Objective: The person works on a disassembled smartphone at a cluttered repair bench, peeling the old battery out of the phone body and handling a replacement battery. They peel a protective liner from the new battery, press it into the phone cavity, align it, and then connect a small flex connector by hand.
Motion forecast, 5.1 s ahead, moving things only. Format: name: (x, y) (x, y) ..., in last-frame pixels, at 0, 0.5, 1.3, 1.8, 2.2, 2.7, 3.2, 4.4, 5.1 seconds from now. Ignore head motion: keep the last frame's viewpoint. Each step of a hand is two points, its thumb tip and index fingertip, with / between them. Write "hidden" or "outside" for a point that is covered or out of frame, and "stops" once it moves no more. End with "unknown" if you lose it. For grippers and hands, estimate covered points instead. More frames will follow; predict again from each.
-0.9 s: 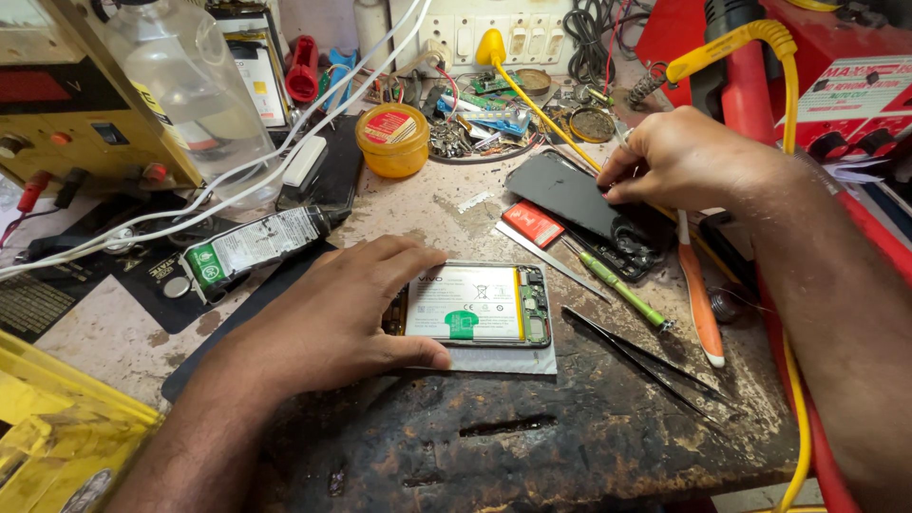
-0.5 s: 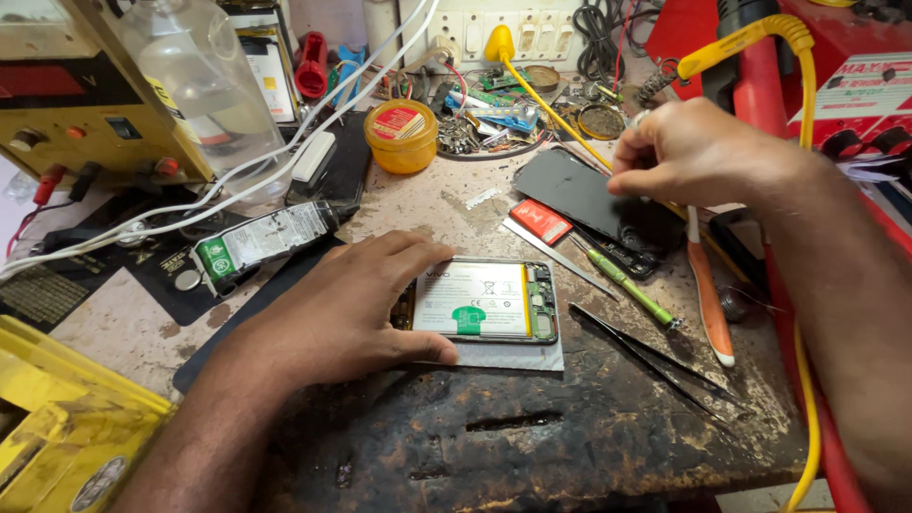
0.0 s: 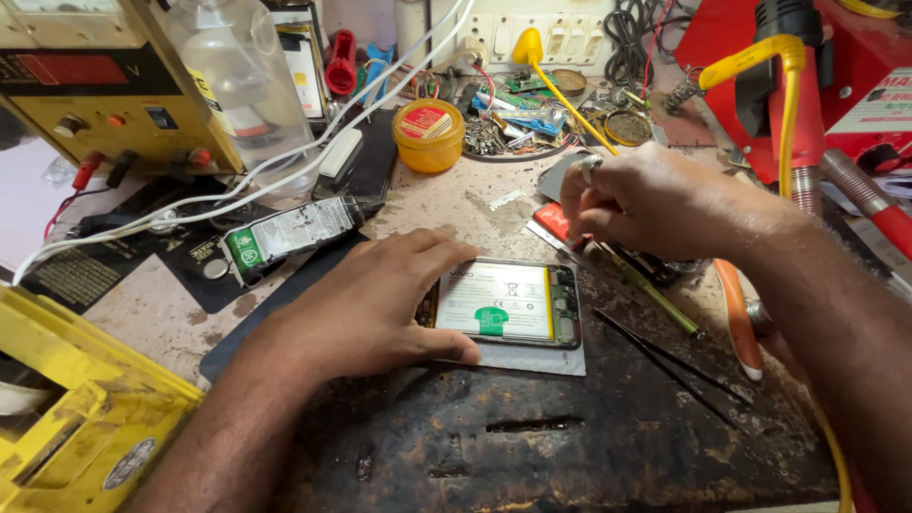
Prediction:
dark gray flat phone panel: (559, 181) (596, 193) (462, 210) (481, 178) stops
small black phone component: hidden hidden hidden hidden (623, 188) (562, 163) (524, 178) (508, 199) (481, 188)
left hand: (472, 364)/(479, 246) (474, 366)/(480, 246) (471, 364)/(471, 244) (480, 366)/(476, 246) (481, 278)/(453, 232) (568, 198)/(560, 182) (511, 207)/(525, 178) (486, 220)/(492, 203) (458, 211)/(465, 191)
right hand: (577, 224)/(575, 214) (607, 250)/(617, 190) (496, 244)/(486, 239) (621, 203)/(640, 179) (609, 215)/(617, 190) (566, 173)/(554, 137) (529, 183)/(521, 155) (520, 177)/(512, 182) (531, 218)/(529, 216)

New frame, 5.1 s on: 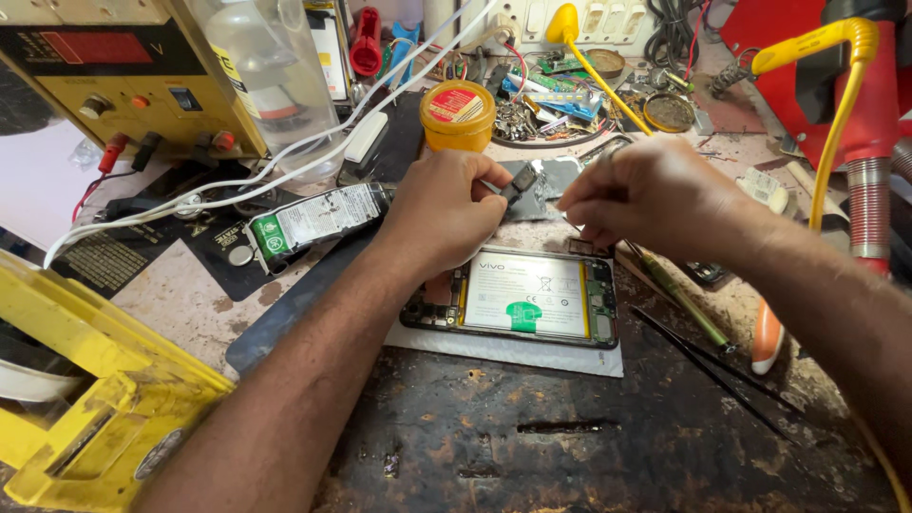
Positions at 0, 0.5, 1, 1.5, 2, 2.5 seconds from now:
small black phone component: (520, 182) (527, 173) (519, 172) (552, 165) (543, 173) (532, 177)
left hand: (495, 206)/(502, 185) (497, 191)/(506, 178) (497, 194)/(512, 167) (528, 181)/(551, 159) (531, 195)/(542, 165) (523, 203)/(527, 161)
right hand: (573, 216)/(571, 212) (551, 241)/(529, 234) (581, 178)/(580, 161) (585, 134)/(573, 161) (570, 162)/(557, 156) (657, 330)/(644, 284)

